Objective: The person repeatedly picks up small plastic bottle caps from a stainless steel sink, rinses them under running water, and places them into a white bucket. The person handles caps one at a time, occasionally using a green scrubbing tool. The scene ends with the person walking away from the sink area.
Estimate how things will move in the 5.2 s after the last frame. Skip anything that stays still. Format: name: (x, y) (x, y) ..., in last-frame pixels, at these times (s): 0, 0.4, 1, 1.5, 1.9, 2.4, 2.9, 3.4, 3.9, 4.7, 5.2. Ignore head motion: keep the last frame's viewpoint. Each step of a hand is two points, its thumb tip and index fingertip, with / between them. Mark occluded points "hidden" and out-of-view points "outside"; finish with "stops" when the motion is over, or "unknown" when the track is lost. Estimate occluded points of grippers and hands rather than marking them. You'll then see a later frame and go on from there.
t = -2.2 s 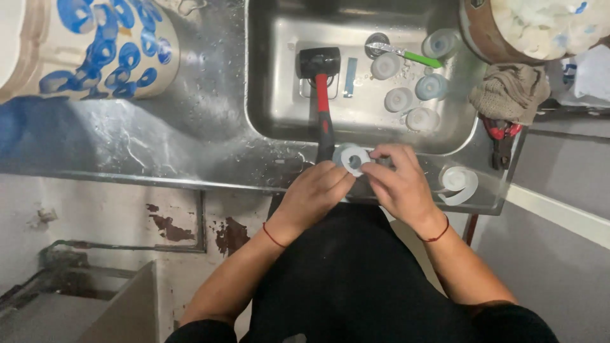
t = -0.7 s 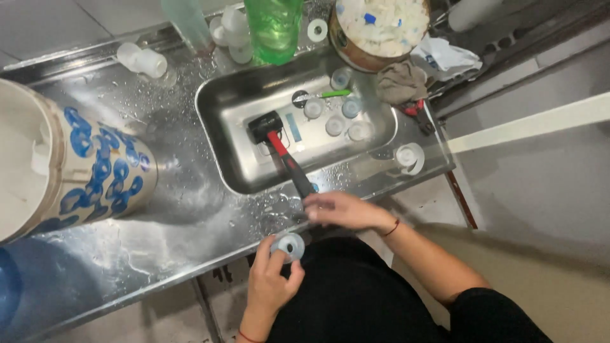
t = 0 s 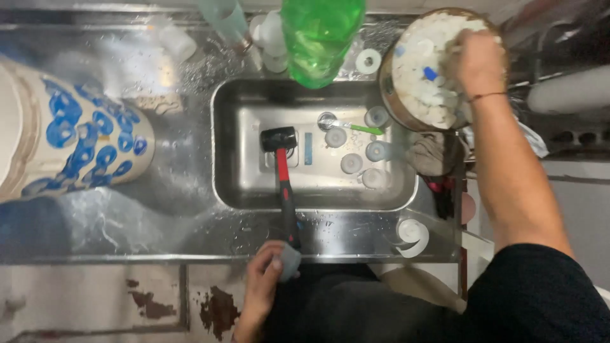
blue-grey plastic cap: (288, 261) (309, 218) (308, 223) (296, 220) (358, 146) (354, 142) stops
translucent white plastic cap: (274, 30) (274, 30) (274, 30) (274, 30) (274, 30) (274, 30) (274, 30) (274, 30) (261, 31) (240, 81) (305, 134)
left hand: (279, 262)/(290, 262) (293, 198)/(311, 214) (298, 203)/(308, 225) (284, 207)/(298, 218) (364, 158)/(360, 140) (300, 186)/(293, 175) (237, 244)/(234, 232) (230, 144)/(228, 119) (266, 51)/(262, 40) (241, 94)/(236, 89) (297, 147)/(292, 141)
right hand: (449, 60)/(458, 48) (346, 208)/(344, 179) (299, 236)/(295, 203) (286, 224)/(283, 205) (399, 263)/(400, 246) (402, 236)/(397, 222) (274, 203)/(266, 190) (290, 220)/(291, 204) (306, 266)/(312, 250) (299, 266)/(304, 250) (304, 278)/(311, 261)

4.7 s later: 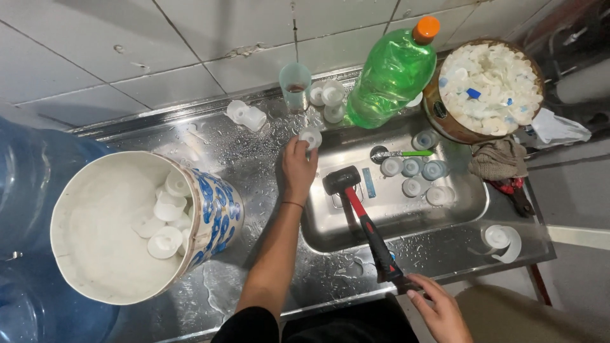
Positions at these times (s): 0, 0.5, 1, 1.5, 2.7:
translucent white plastic cap: (310, 138) (370, 171) (400, 196) stops
bunch of translucent white caps: (329, 101) (329, 101) (333, 99) (378, 164) (370, 161)
left hand: (314, 149)/(309, 146) (371, 183)/(364, 178) (351, 118)/(341, 96) (392, 191)/(394, 168) (372, 213)/(357, 200)
right hand: (412, 294)/(407, 277) (422, 305)/(418, 287) (422, 310)/(417, 293) (414, 308)/(411, 291) (415, 284)/(412, 268)

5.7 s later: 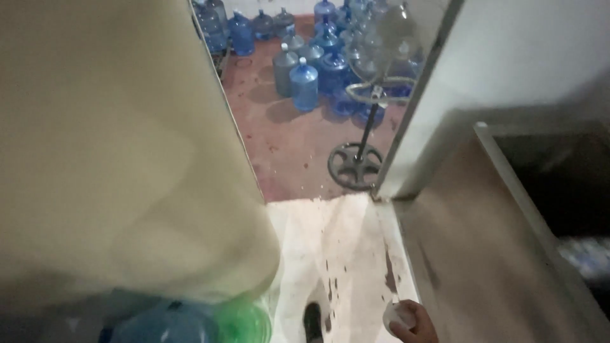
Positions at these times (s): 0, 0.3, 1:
white plastic cap: (397, 317) (362, 224) (308, 57)
right hand: (391, 319)/(400, 302) (360, 224)/(367, 218) (307, 58)/(310, 53)

